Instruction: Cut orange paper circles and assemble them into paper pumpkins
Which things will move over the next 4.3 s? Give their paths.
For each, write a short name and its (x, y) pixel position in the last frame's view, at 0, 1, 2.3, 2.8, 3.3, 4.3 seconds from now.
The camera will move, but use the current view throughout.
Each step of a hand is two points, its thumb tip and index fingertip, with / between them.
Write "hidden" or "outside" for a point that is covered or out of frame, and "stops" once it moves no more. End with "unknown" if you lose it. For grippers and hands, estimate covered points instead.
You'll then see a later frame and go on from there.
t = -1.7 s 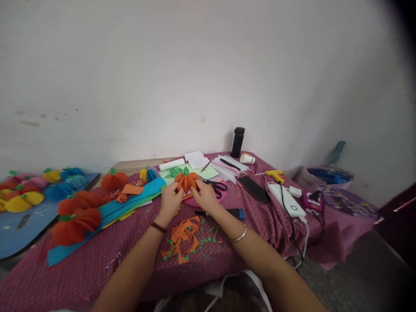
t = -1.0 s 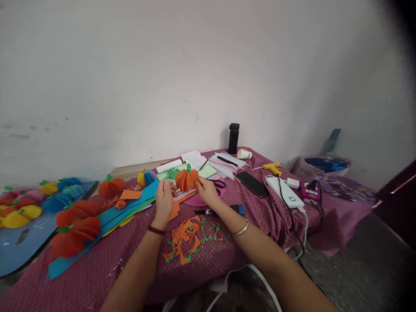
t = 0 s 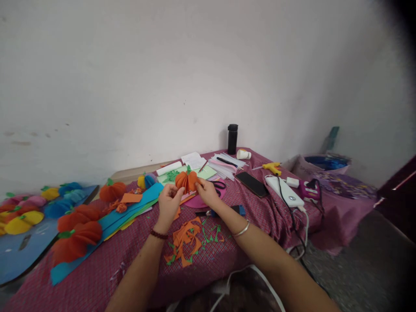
small orange paper pumpkin: (187, 180) (180, 185) (183, 186) (180, 185) stops
left hand: (183, 188)/(178, 193) (181, 191)/(179, 198) (183, 192)/(181, 197) (181, 188)/(178, 182) (182, 189)/(178, 182) (175, 186)/(174, 184)
right hand: (196, 184)/(193, 186) (198, 183)/(196, 177) (193, 189)/(191, 191) (195, 187)/(193, 188) (193, 187)/(191, 187) (269, 166)/(275, 161)

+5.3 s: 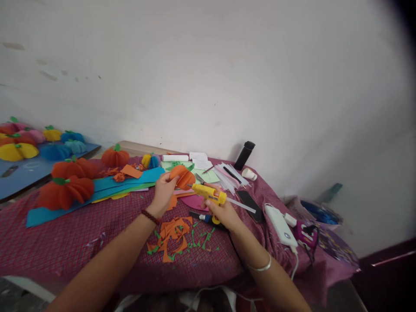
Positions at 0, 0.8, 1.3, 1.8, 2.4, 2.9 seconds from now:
yellow hot glue gun: (211, 194) (212, 194) (212, 193) (209, 197) (267, 181) (284, 195)
right hand: (206, 201)/(205, 185) (204, 199)/(204, 187) (205, 199)/(202, 190) (199, 204)/(198, 189) (247, 180)/(248, 173) (273, 194)/(283, 195)

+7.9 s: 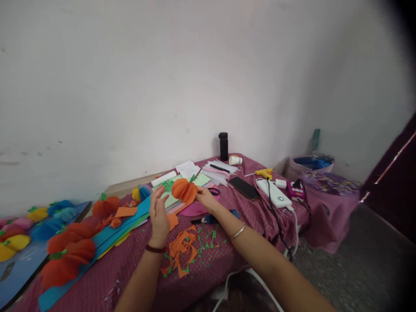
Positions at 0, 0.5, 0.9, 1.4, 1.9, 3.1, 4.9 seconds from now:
small orange paper pumpkin: (185, 191) (192, 196) (193, 197) (189, 193) (188, 194) (185, 195) (173, 208)
left hand: (161, 198)/(165, 190) (170, 197)/(177, 196) (171, 197)/(177, 197) (169, 197)/(170, 200) (179, 201)/(180, 205) (184, 202)/(181, 199) (173, 202)/(173, 198)
right hand: (189, 194)/(188, 193) (192, 198)/(192, 197) (193, 197)/(191, 198) (191, 195)/(193, 195) (192, 194)/(194, 196) (192, 194)/(191, 198) (185, 203)/(183, 202)

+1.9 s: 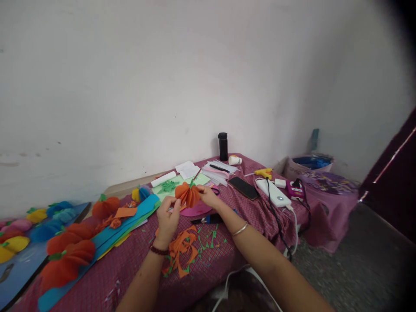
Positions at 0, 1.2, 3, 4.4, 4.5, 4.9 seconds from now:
small orange paper pumpkin: (188, 194) (185, 195) (173, 208) (190, 198) (191, 199) (190, 201)
left hand: (179, 201)/(180, 205) (184, 202)/(181, 199) (173, 202)/(173, 198) (170, 196)/(179, 203) (177, 198)/(180, 203) (187, 209)/(184, 208)
right hand: (192, 194)/(194, 196) (192, 194)/(191, 198) (185, 203)/(183, 202) (191, 190)/(189, 192) (191, 191)/(189, 192) (190, 194)/(191, 197)

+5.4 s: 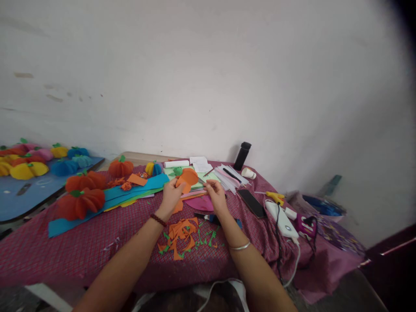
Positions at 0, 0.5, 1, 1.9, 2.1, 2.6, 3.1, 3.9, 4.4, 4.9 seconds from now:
small orange paper pumpkin: (187, 179) (193, 182) (194, 183) (201, 182) (200, 182) (199, 183) (196, 185) stops
left hand: (185, 183)/(183, 186) (189, 188)/(186, 193) (191, 190)/(191, 194) (191, 187)/(190, 192) (193, 188)/(191, 192) (192, 188)/(190, 192) (193, 190)/(194, 194) (192, 190)/(193, 195) (192, 190)/(194, 193) (191, 189)/(189, 187)
right hand: (207, 185)/(207, 182) (201, 190)/(202, 182) (199, 191)/(198, 192) (206, 186)/(205, 190) (206, 187)/(205, 190) (204, 188)/(203, 192) (202, 190)/(199, 192) (201, 190)/(199, 190) (202, 190)/(197, 191) (200, 191)/(199, 197)

